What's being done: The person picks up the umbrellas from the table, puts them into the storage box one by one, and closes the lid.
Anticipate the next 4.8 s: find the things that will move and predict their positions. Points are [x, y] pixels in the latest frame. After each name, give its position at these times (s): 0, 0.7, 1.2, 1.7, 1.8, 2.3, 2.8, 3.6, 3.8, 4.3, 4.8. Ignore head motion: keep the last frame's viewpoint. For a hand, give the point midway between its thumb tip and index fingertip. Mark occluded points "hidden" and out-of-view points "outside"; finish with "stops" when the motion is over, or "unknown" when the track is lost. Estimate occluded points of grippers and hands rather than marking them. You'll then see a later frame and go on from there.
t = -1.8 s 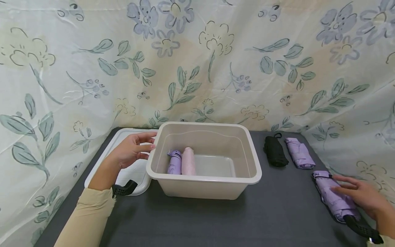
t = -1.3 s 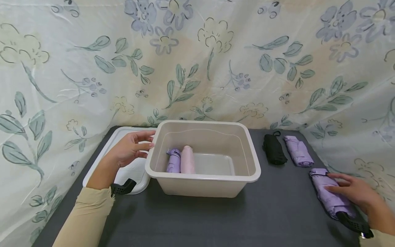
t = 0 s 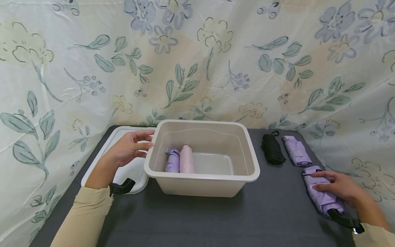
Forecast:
large lavender folded umbrella with black trim: [323, 191] [311, 187] [305, 182] [298, 172] [297, 170] [291, 162] [283, 154] [260, 145] [252, 143] [233, 139] [221, 138]
right hand: [315, 180] [305, 176] [298, 172] [294, 162] [293, 160] [287, 151] [280, 142] [255, 134] [248, 132] [229, 128] [218, 129]

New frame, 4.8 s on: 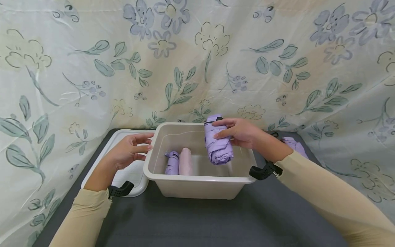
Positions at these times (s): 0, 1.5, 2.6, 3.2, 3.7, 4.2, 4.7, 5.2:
large lavender folded umbrella with black trim: [218, 140] [195, 158] [194, 166] [199, 167] stops
right hand: [215, 131] [191, 155] [190, 158] [194, 153] [204, 144] [221, 135] [242, 129] [268, 131]

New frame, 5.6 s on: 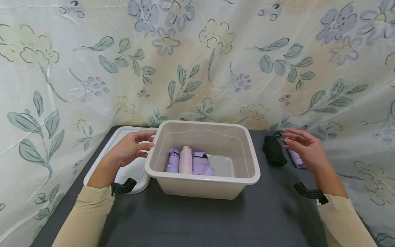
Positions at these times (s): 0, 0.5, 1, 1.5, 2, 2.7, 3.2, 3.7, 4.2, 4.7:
right hand: [289, 135] [303, 138] [306, 140] [303, 146] [300, 149] [298, 149] stops

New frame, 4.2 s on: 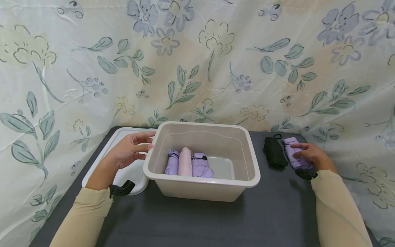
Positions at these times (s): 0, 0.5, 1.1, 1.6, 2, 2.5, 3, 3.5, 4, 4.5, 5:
small lavender folded umbrella: [297, 154] [297, 154] [296, 154] [296, 154] [297, 154] [299, 154] [299, 148] [298, 141] [286, 134] [275, 130] [261, 129]
right hand: [296, 151] [296, 152] [295, 152] [295, 152] [296, 151] [299, 150] [298, 143] [297, 136] [285, 131] [273, 127] [259, 125]

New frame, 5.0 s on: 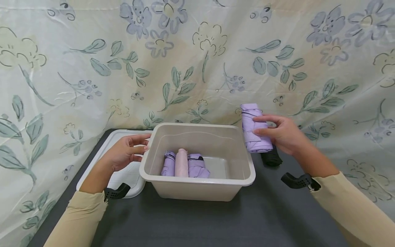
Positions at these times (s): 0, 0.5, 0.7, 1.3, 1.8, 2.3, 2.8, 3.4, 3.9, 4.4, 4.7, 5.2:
small lavender folded umbrella: [256, 128] [241, 129] [234, 134] [218, 141] [211, 151] [206, 157] [204, 159] [203, 162] [201, 163] [197, 163] [202, 166] [208, 168]
right hand: [254, 125] [238, 125] [231, 129] [214, 136] [206, 147] [201, 152] [198, 155] [198, 160] [197, 160] [194, 163] [196, 163] [202, 152]

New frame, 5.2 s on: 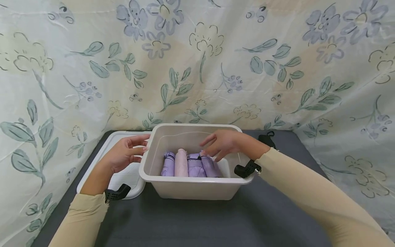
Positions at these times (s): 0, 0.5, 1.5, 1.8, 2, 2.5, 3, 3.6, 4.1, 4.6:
black folded umbrella: [266, 142] [266, 142] [266, 142] [266, 142] [266, 142] [266, 142] [266, 142] [266, 142] [253, 154] [248, 147]
right hand: [203, 151] [213, 140] [244, 131] [258, 131] [265, 131] [278, 134] [279, 141] [275, 140] [270, 144] [266, 144]

